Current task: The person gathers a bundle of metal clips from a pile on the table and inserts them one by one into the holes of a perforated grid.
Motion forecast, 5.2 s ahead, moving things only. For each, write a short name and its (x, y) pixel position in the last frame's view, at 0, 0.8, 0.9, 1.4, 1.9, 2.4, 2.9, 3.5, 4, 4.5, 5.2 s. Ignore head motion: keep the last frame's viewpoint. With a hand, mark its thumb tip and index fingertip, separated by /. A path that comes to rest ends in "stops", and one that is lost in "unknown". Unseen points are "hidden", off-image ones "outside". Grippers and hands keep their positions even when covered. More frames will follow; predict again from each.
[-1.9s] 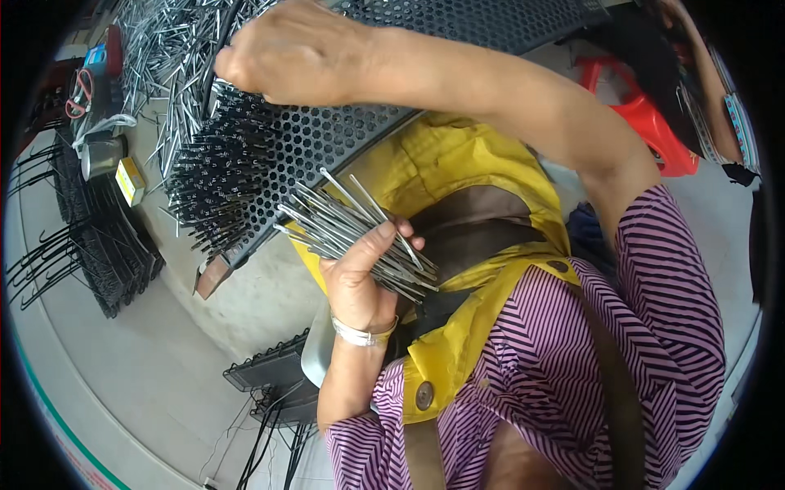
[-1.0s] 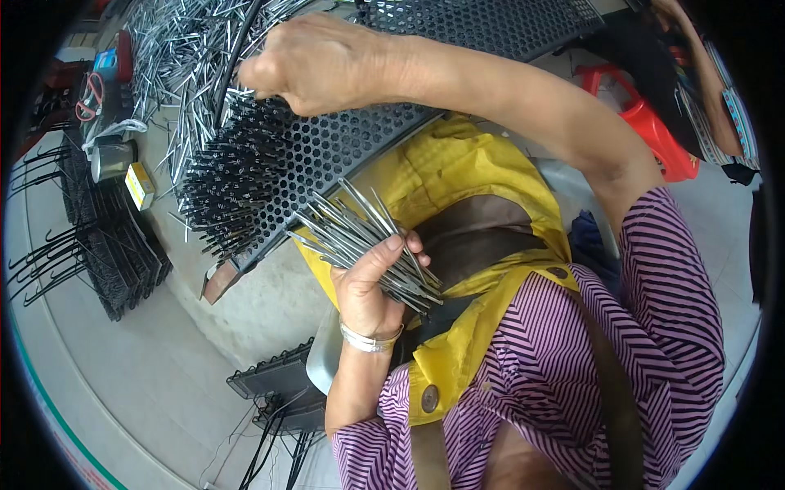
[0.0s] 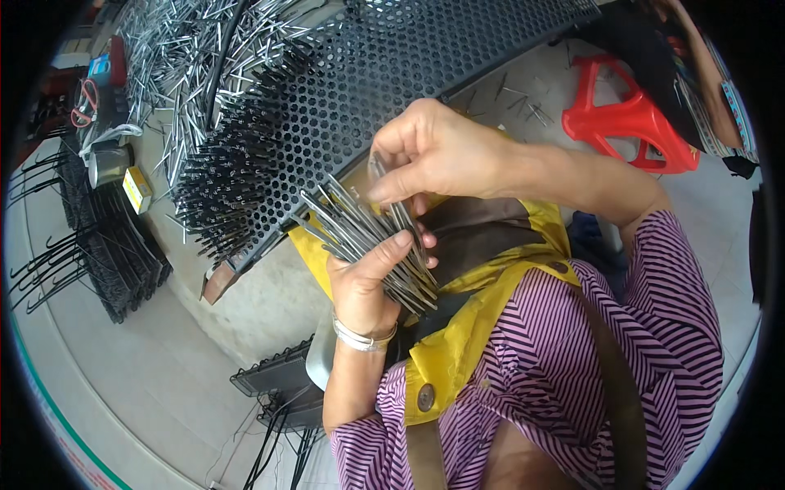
bundle of metal clips: (368, 243) (367, 250) (366, 251) (365, 251) (365, 253) (366, 253) (364, 256) (363, 255) (370, 259) (393, 270) (392, 270)
small bunch of metal clips: (395, 202) (324, 37) (323, 33) (315, 36) (315, 55) (314, 64) (282, 62) hidden hidden hidden hidden
left hand: (409, 236)/(403, 213) (398, 243)/(395, 230) (398, 243)/(393, 230) (398, 245)/(392, 231) (396, 245)/(389, 229) (396, 243)/(388, 231) (392, 248)/(385, 231) (392, 248)/(383, 230) (402, 255)/(395, 236) (428, 277)/(426, 261) (429, 274)/(423, 255)
right hand: (373, 198)/(382, 196) (327, 9)/(326, 3) (322, 8)/(321, 3) (316, 15)/(313, 8) (316, 62)/(306, 48) (319, 64)/(323, 54) (292, 64)/(297, 53) (276, 54)/(290, 38) (286, 56)/(322, 48) (236, 82)/(249, 64) (272, 57)/(276, 62)

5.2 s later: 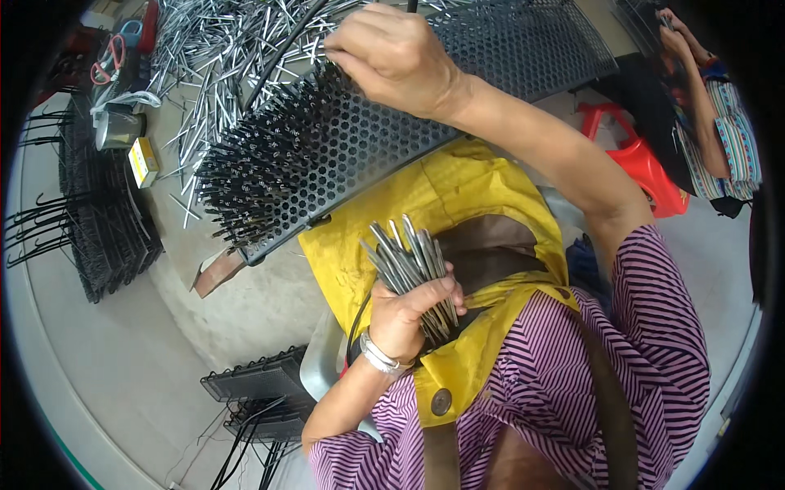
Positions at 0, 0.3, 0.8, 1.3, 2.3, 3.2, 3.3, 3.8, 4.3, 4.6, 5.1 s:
bundle of metal clips: (415, 277) (387, 269) (373, 272) (409, 266) (384, 279) (375, 278) (374, 279) (373, 277) (392, 282) stops
small bunch of metal clips: hidden hidden hidden (430, 244) (403, 49) (410, 248) (418, 248) (441, 226) (361, 46) (335, 59) (328, 61)
left hand: (451, 284)/(445, 266) (426, 271)/(417, 253) (410, 270)/(402, 250) (446, 264)/(438, 252) (411, 275)/(408, 269) (413, 266)/(391, 247) (416, 271)/(394, 249) (402, 264)/(398, 259) (419, 279)/(420, 282) stops
right hand: (345, 49)/(349, 55) (351, 43)/(350, 48) (389, 221)/(397, 199) (423, 245)/(418, 244) (411, 25)/(413, 24) (387, 235)/(399, 230) (399, 234)/(409, 227) (427, 203)/(434, 203) (339, 57)/(342, 47) (323, 74)/(327, 60) (317, 71)/(322, 56)

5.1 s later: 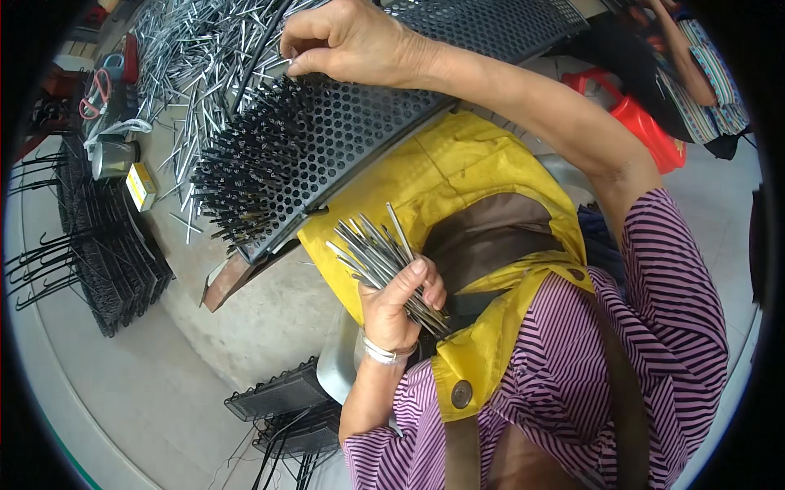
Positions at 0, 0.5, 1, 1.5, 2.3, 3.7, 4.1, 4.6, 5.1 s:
bundle of metal clips: (388, 271) (393, 268) (398, 268) (392, 272) (369, 261) (361, 290) stops
small bunch of metal clips: hidden hidden (419, 236) (426, 153) (396, 130) (368, 24) (339, 35) (337, 35) (320, 42)
left hand: (419, 263)/(419, 261) (417, 261)/(421, 255) (433, 268)/(430, 243) (424, 267)/(418, 252) (379, 241)/(383, 227) (399, 275)/(381, 262) (400, 272)/(387, 262) (398, 272)/(384, 260) (395, 270)/(381, 259)
right hand: (289, 73)/(292, 58) (294, 85)/(309, 72) (413, 251)/(420, 252) (425, 115)/(425, 120) (392, 94)/(402, 97) (365, 3)/(366, 8) (324, 36)/(333, 32) (322, 44)/(334, 41) (323, 38)/(318, 37)

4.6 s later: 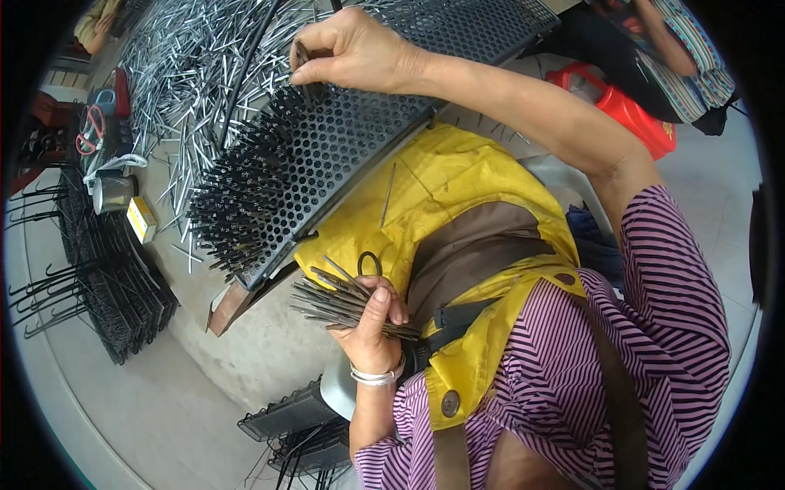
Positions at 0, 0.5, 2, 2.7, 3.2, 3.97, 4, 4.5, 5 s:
bundle of metal clips: (352, 305) (352, 304) (351, 301) (324, 314) (331, 319) (336, 312) (336, 313) (338, 311) (343, 313)
small bunch of metal clips: (305, 67) (291, 75) (331, 54) hidden hidden hidden hidden hidden hidden
left hand: (384, 290)/(371, 280) (382, 289)/(369, 278) (368, 292)/(358, 267) (337, 301)/(323, 286) (352, 302)/(337, 287) (348, 299)/(345, 284) (350, 298)/(346, 283) (354, 298)/(350, 281) (369, 299)/(365, 281)
right hand: (292, 78)/(304, 73) (293, 72)/(288, 71) (312, 38)/(313, 35) (372, 196)/(380, 184) (387, 230)/(385, 220) (268, 191)/(258, 191) (268, 197)/(260, 200) (270, 189)/(261, 192) (329, 287)/(325, 280)

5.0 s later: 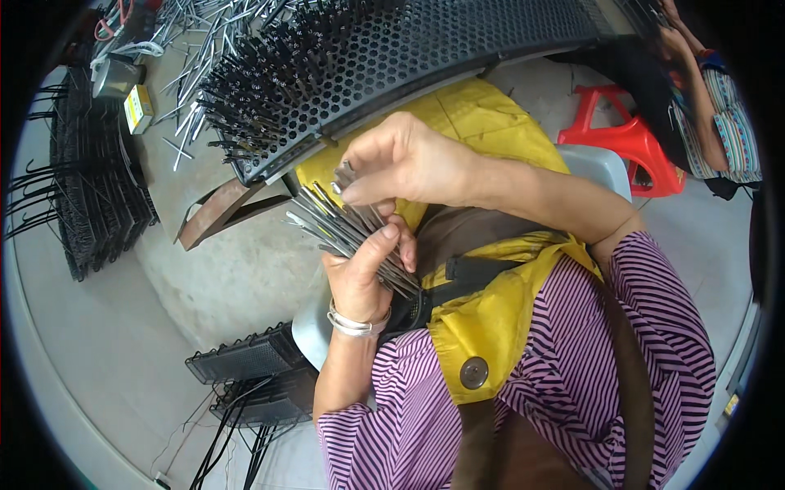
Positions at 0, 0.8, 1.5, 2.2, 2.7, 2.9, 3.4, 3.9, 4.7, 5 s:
bundle of metal clips: (353, 238) (349, 242) (350, 241) (374, 241) (359, 242) (363, 242) (357, 243) (355, 243) (372, 223) (377, 232)
small bunch of metal clips: (356, 196) (287, 87) (256, 108) hidden hidden hidden hidden hidden hidden hidden
small bunch of metal clips: hidden hidden hidden (395, 218) (396, 138) (356, 59) (325, 67) hidden hidden hidden
left hand: (391, 226)/(388, 207) (377, 225)/(375, 212) (378, 225)/(376, 211) (412, 237)/(411, 216) (385, 228)/(383, 215) (387, 228)/(385, 215) (385, 230)/(382, 218) (382, 229)/(379, 216) (407, 207)/(404, 188) (413, 213)/(410, 203)
right hand: (348, 201)/(342, 194) (278, 86)/(279, 75) (256, 104)/(252, 96) (391, 219)/(385, 221) (412, 84)/(402, 89) (368, 27)/(364, 27) (329, 49)/(324, 48) (303, 88)/(304, 87) (383, 180)/(396, 183) (399, 187)/(399, 193)

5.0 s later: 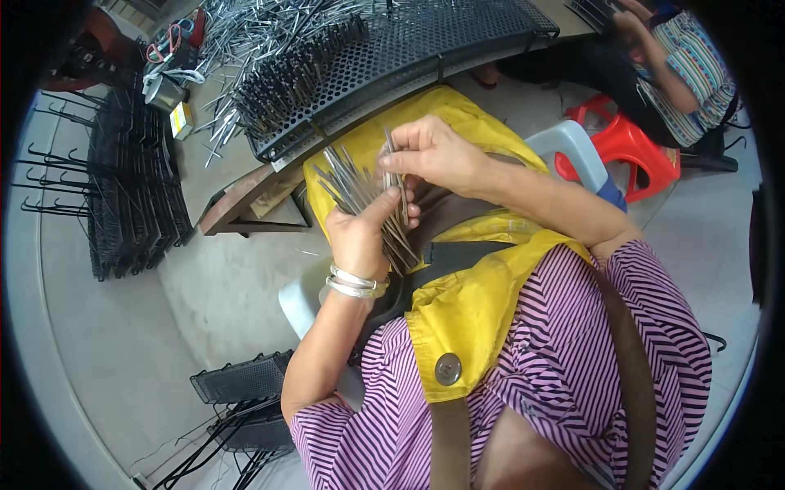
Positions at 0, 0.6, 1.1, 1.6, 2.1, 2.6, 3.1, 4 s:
bundle of metal clips: (365, 208) (364, 224) (348, 224) (341, 221) (342, 220) (343, 217) (343, 218) (354, 215)
small bunch of metal clips: (394, 171) (400, 194) (329, 72) (311, 68) (305, 77) (286, 85) (297, 87) hidden
left hand: (395, 190)/(394, 185) (391, 205)/(385, 188) (355, 198)/(362, 202) (347, 196)/(352, 196) (349, 195)/(354, 198) (350, 194)/(357, 194) (352, 195)/(353, 190) (361, 194)/(374, 189)
right hand: (381, 165)/(382, 172) (387, 192)/(391, 185) (326, 54)/(326, 52) (304, 58)/(305, 52) (297, 67)/(295, 63) (280, 92)/(283, 85) (282, 78)/(283, 70) (298, 73)/(305, 68)

